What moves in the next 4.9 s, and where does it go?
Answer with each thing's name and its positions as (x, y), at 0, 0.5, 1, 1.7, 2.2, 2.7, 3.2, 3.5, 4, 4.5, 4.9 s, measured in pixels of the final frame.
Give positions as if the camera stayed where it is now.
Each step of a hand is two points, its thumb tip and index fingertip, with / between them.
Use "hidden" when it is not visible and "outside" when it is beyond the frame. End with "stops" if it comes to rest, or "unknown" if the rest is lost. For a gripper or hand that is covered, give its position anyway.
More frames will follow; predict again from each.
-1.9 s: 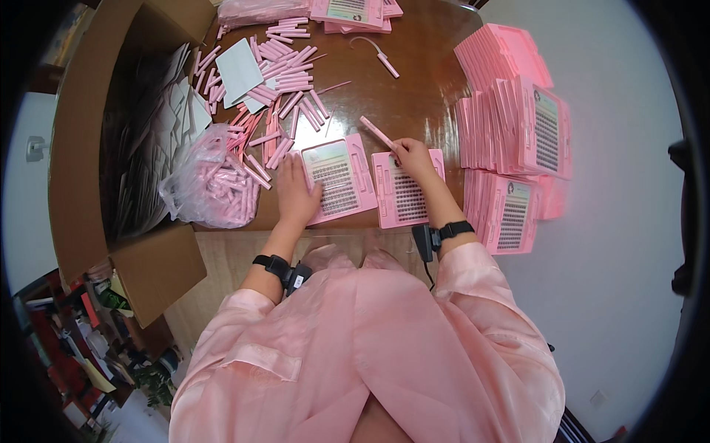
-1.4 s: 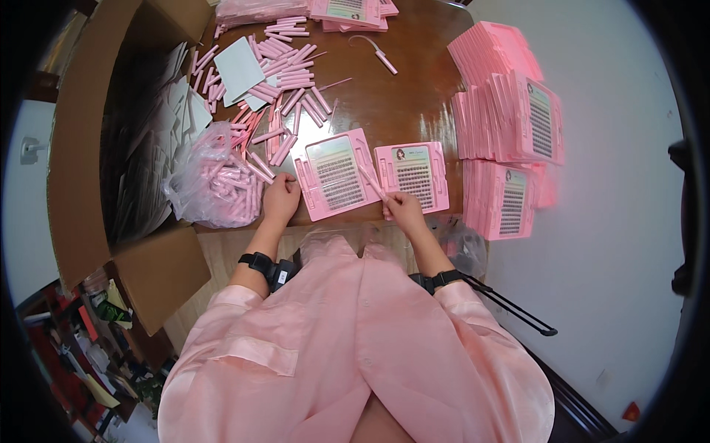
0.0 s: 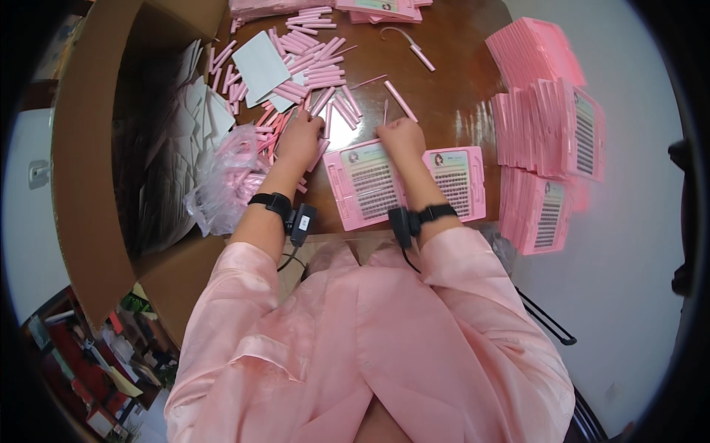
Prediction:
thin pink lash brush: (385, 113) (346, 197) (338, 193) hidden hidden hidden hidden hidden hidden hidden hidden
thin pink lash brush: hidden hidden hidden (367, 152) (426, 193) hidden hidden hidden hidden hidden hidden
coral pink tweezers: hidden hidden hidden hidden hidden hidden hidden hidden (288, 120) (359, 149) (467, 173)
left hand: (314, 132)/(318, 127) (316, 129)/(318, 128) (317, 130)/(319, 130) (361, 141)/(359, 136) (343, 145)/(342, 142) (325, 166)/(307, 159) (287, 141)/(280, 136) (283, 128)/(278, 127) (290, 112)/(289, 111) (342, 133)/(344, 136) (295, 118)/(283, 118)
right hand: (384, 130)/(390, 132) (354, 199)/(362, 200) (344, 196)/(356, 198) (372, 163)/(376, 157) (426, 195)/(432, 198) (473, 182)/(483, 177) (470, 170)/(477, 165) (460, 167)/(466, 160) (404, 142)/(407, 135) (358, 157)/(359, 159) (443, 173)/(443, 172)

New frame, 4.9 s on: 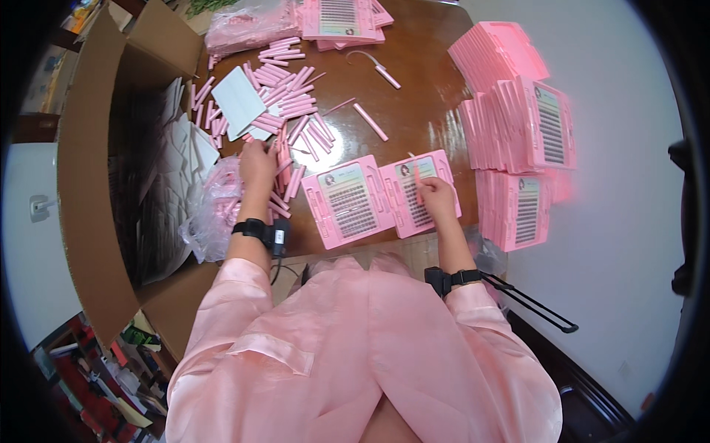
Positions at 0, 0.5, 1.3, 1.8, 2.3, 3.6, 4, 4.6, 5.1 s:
pink eyelash tray: (348, 202) (348, 202) (348, 202) (348, 202) (348, 202) (346, 202) (349, 197) (352, 193) (337, 213)
pink eyelash tray: (419, 194) (419, 194) (419, 194) (415, 191) (433, 176) stops
coral pink tweezers: (418, 183) (457, 184) (483, 199) (483, 199) (483, 199) hidden hidden hidden hidden
coral pink tweezers: hidden (271, 145) (313, 163) (369, 168) (369, 183) (376, 186) (376, 186) (376, 186) hidden
left hand: (274, 147)/(263, 148) (268, 147)/(262, 149) (316, 169)/(309, 166) (376, 180)/(378, 183) (367, 177)/(373, 176) (317, 207)/(306, 197) (317, 208)/(306, 197) (319, 207)/(308, 194) (287, 315)/(287, 290)
right hand: (418, 184)/(419, 183) (452, 187)/(453, 189) (441, 182)/(440, 182) (443, 178)/(446, 179) (374, 192)/(373, 193) (383, 196)/(383, 196) (381, 187)/(394, 187) (388, 181)/(395, 180) (382, 166)/(381, 164)

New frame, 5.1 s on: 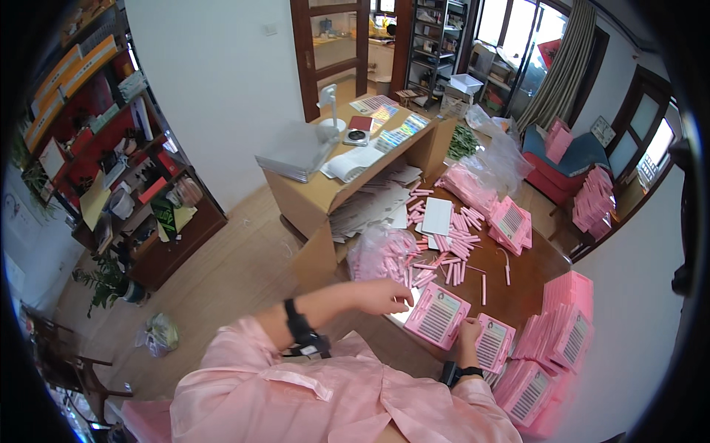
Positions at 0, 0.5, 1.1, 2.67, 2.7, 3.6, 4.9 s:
clear plastic tray covers: (295, 147) (295, 147) (298, 135) (234, 177) (237, 177) (426, 332) (448, 301)
left hand: (404, 312)/(409, 306) (263, 157)/(262, 165) (268, 136)/(274, 137) (194, 186)/(201, 179) (196, 186)/(203, 179) (398, 388)/(439, 333) (462, 260)/(476, 260)
right hand: (463, 322)/(463, 320) (417, 238)/(421, 239) (293, 172)/(296, 142) (270, 168)/(271, 153) (269, 170)/(273, 154) (479, 312)/(471, 320) (462, 272)/(459, 270)

